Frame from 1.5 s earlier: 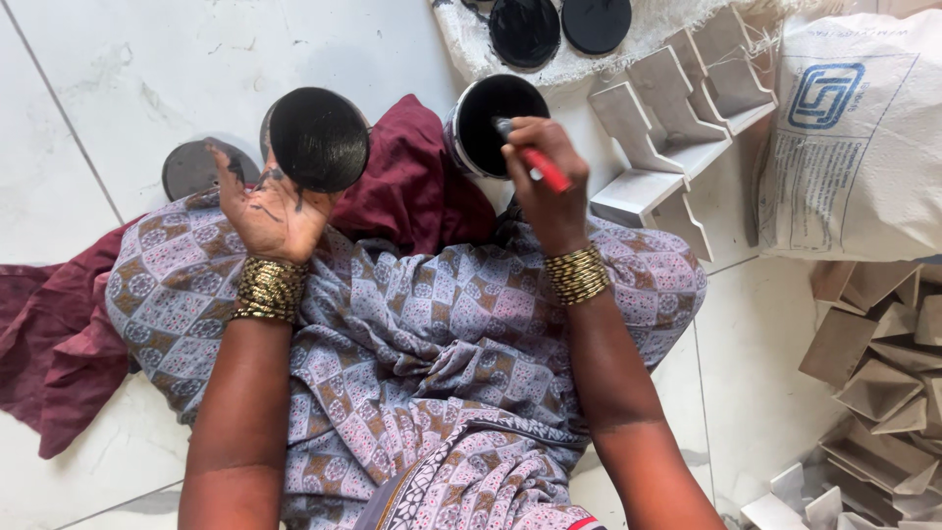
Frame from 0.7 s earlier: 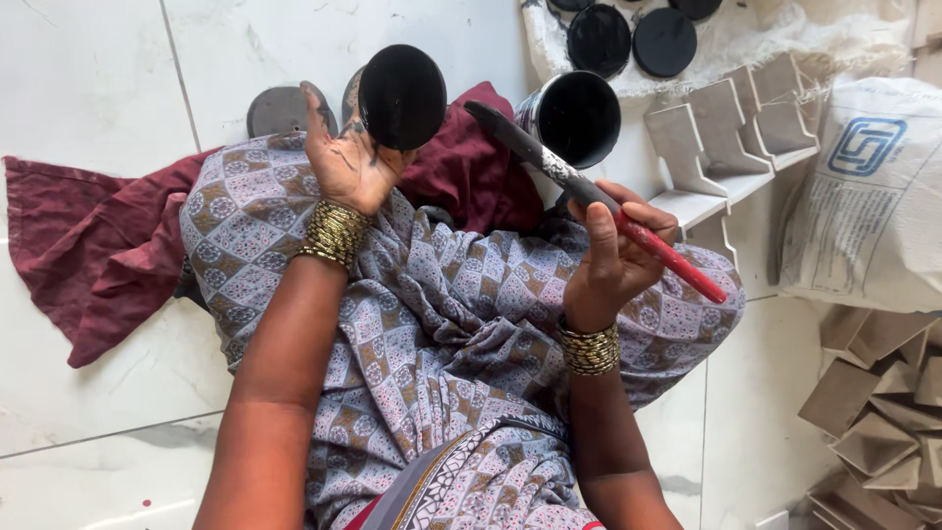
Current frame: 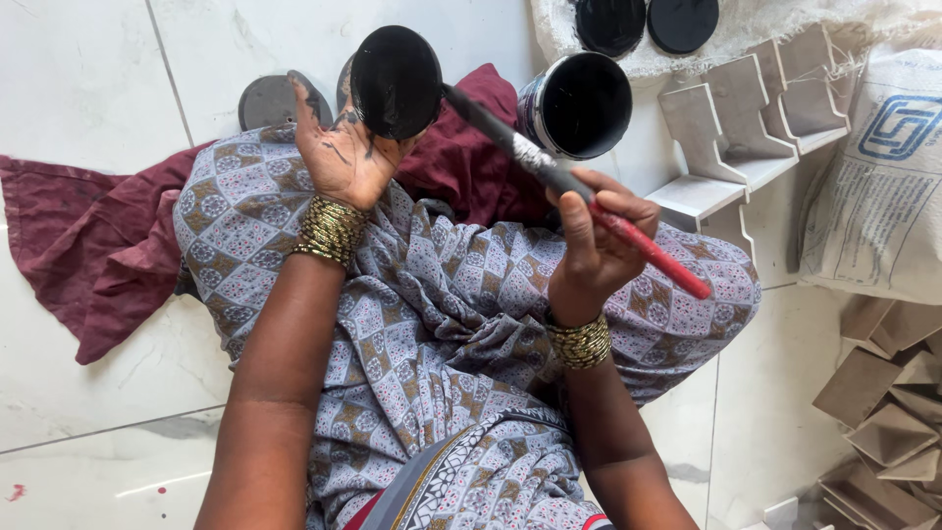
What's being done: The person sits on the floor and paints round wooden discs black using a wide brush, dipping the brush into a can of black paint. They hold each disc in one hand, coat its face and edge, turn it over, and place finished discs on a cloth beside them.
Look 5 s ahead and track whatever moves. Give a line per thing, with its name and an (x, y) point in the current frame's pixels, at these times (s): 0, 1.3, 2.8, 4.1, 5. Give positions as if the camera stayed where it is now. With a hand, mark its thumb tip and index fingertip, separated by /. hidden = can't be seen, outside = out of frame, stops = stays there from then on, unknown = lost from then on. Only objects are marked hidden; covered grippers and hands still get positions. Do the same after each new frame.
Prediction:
red-handled paintbrush: (571, 187) (538, 210) (502, 211) (592, 153) (590, 169)
round wooden disc with black paint: (396, 82) (384, 67) (359, 61) (386, 72) (403, 87)
left hand: (292, 85)/(375, 56) (277, 86)/(365, 55) (261, 91)/(333, 57) (282, 79)/(360, 57) (305, 75)/(385, 61)
right hand: (573, 195)/(608, 196) (542, 222)/(575, 227) (506, 223)/(537, 221) (600, 162)/(634, 163) (600, 174)/(638, 170)

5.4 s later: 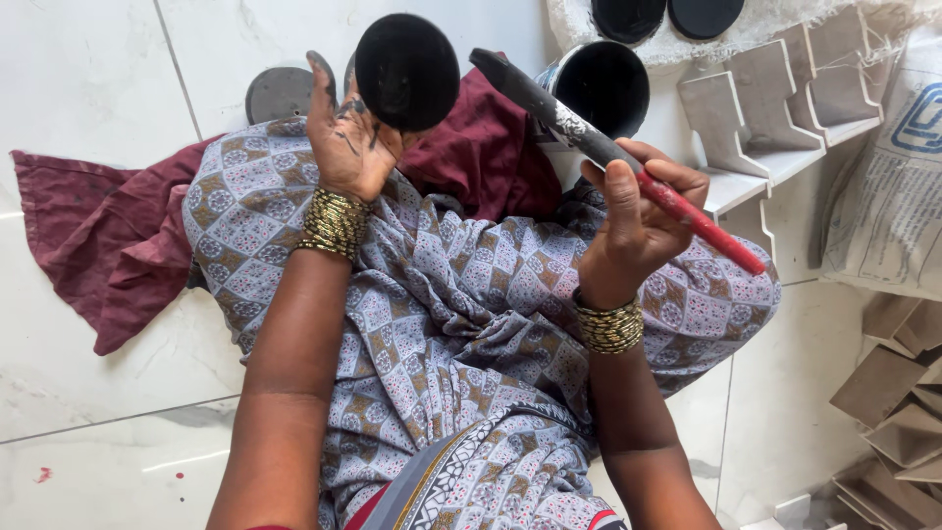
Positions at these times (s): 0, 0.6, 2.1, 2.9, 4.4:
red-handled paintbrush: (612, 158) (586, 167) (621, 159) (819, 203) (791, 375)
round wooden disc with black paint: (406, 72) (399, 79) (405, 97) (458, 126) (586, 195)
left hand: (302, 59)/(386, 41) (296, 67)/(379, 57) (387, 122)/(386, 39) (479, 208)/(426, 15) (534, 276)/(667, 85)
right hand: (621, 165)/(657, 163) (591, 174)/(624, 170) (630, 172)/(671, 170) (781, 196)/(865, 199) (747, 379)/(835, 403)

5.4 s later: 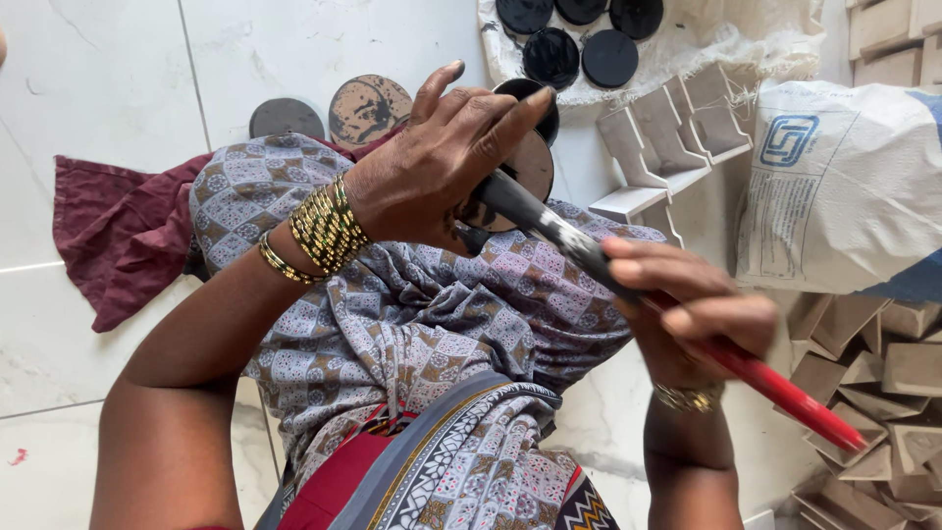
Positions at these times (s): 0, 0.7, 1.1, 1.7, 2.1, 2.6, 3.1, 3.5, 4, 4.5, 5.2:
red-handled paintbrush: (640, 290) (645, 288) (704, 309) (648, 288) (634, 312) (712, 322) (694, 326) (710, 312) (688, 351) (690, 317) (621, 343)
round wooden disc with black paint: (505, 177) (512, 179) (506, 182) (510, 181) (509, 175) (511, 180) (513, 186) (517, 187) stops
left hand: (474, 263)/(536, 96) (462, 264)/(560, 128) (458, 270)/(548, 112) (464, 273)/(547, 105) (464, 265)/(543, 100) (454, 262)/(560, 121) (477, 258)/(570, 141) (463, 277)/(567, 133) (465, 278)/(567, 131) (467, 278)/(568, 131) (488, 272)/(559, 110)
right hand: (631, 311)/(685, 303) (625, 303)/(674, 289) (720, 331)/(757, 310) (631, 304)/(683, 304) (608, 316)/(664, 317) (683, 336)/(745, 321) (706, 343)/(716, 325) (708, 329)/(764, 315) (735, 381)/(727, 353) (676, 327)/(723, 319) (608, 339)/(657, 347)

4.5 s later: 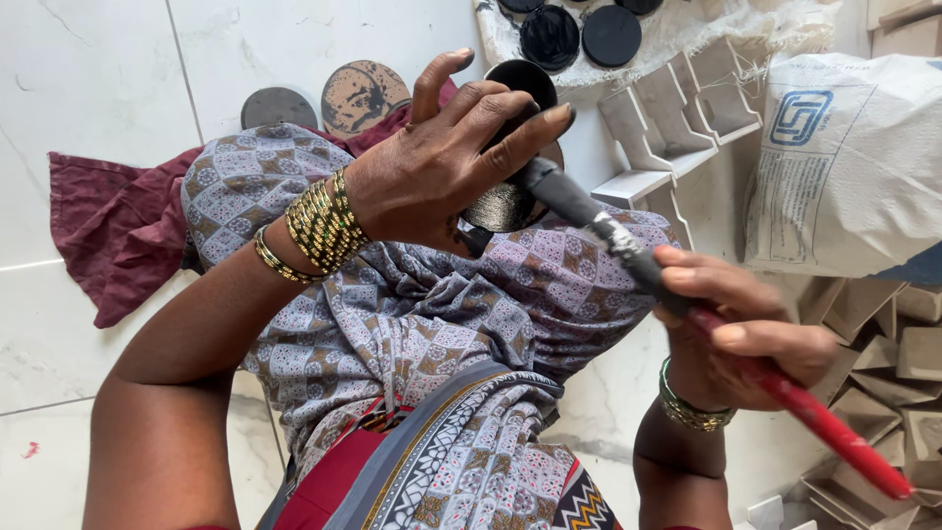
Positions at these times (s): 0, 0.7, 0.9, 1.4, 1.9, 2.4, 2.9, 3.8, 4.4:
red-handled paintbrush: (692, 309) (618, 338) (618, 301) (591, 305) (601, 308) (614, 309) (596, 303) (671, 315) (639, 338)
round wooden disc with black paint: (514, 178) (517, 177) (515, 179) (515, 173) (517, 168) (513, 159) (513, 148) (503, 133) (498, 118)
left hand: (463, 270)/(562, 115) (484, 264)/(551, 93) (477, 260)/(548, 96) (487, 254)/(547, 89) (508, 258)/(542, 81) (493, 246)/(536, 67) (504, 212)/(542, 62) (478, 225)/(529, 51) (485, 196)/(521, 32)
right hand: (677, 321)/(727, 311) (605, 334)/(656, 342) (592, 298)/(649, 322) (574, 303)/(629, 327) (574, 298)/(632, 330) (589, 303)/(647, 339) (575, 301)/(634, 331) (648, 321)/(708, 336) (639, 361)/(690, 362)

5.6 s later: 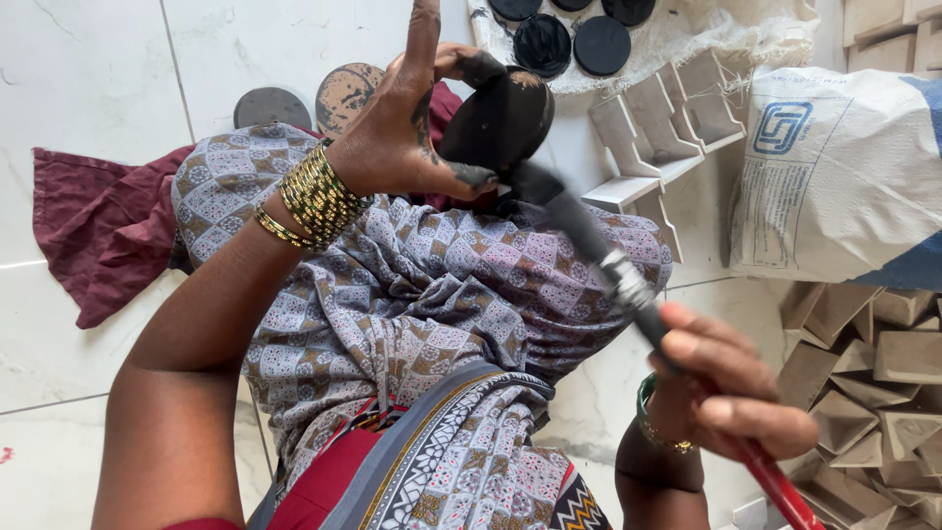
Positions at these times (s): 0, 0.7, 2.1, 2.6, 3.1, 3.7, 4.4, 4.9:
red-handled paintbrush: (670, 353) (624, 311) (594, 296) (625, 263) (668, 236) (654, 279) (678, 302) (711, 259)
round wooden disc with black paint: (497, 124) (512, 158) (499, 126) (480, 101) (471, 108) (472, 112) (481, 144) (477, 149)
left hand: (481, 197)/outside (496, 236)/(544, 89) (494, 178)/(527, 63) (463, 126)/(477, 28) (469, 215)/(403, 9) (470, 220)/(417, 21) (468, 217)/(493, 93) (459, 259)/(396, 30)
right hand: (680, 373)/(738, 381) (604, 318)/(669, 349) (569, 295)/(616, 336) (601, 273)/(672, 290) (661, 254)/(735, 267) (647, 291)/(726, 309) (668, 315)/(723, 303) (700, 274)/(783, 276)

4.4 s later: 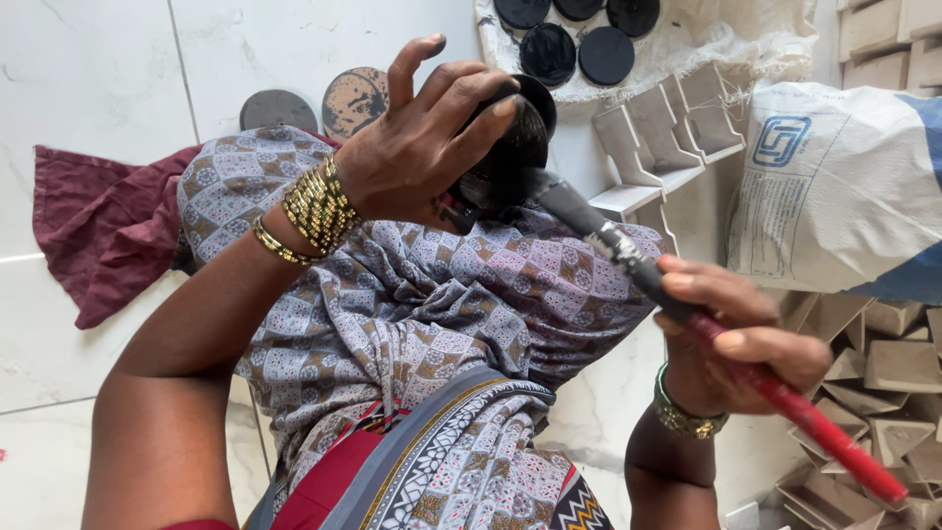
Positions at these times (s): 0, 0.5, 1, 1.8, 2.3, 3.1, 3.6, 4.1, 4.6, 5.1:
red-handled paintbrush: (689, 317) (723, 276) (769, 244) (687, 265) (679, 229) (553, 149) (572, 135) (525, 108) (531, 106) (493, 149)
round wooden disc with black paint: (493, 155) (492, 161) (497, 177) (508, 133) (476, 142) (375, 93) (397, 101) (408, 115) (412, 109) (413, 96)
left hand: (477, 225)/(508, 106) (469, 268)/(418, 44) (469, 273)/(403, 35) (485, 161)/(435, 53) (449, 138)/(454, 96) (352, 86)/(342, 57) (381, 101)/(389, 71) (389, 117)/(385, 69) (393, 137)/(381, 63) (399, 134)/(358, 49)
right hand: (679, 329)/(733, 319) (713, 291)/(793, 294) (785, 252)/(840, 260) (666, 284)/(755, 287) (673, 237)/(746, 244) (533, 146)/(552, 137) (583, 143)/(623, 139) (519, 110)/(565, 97) (529, 110)/(574, 98) (485, 155)/(535, 138)

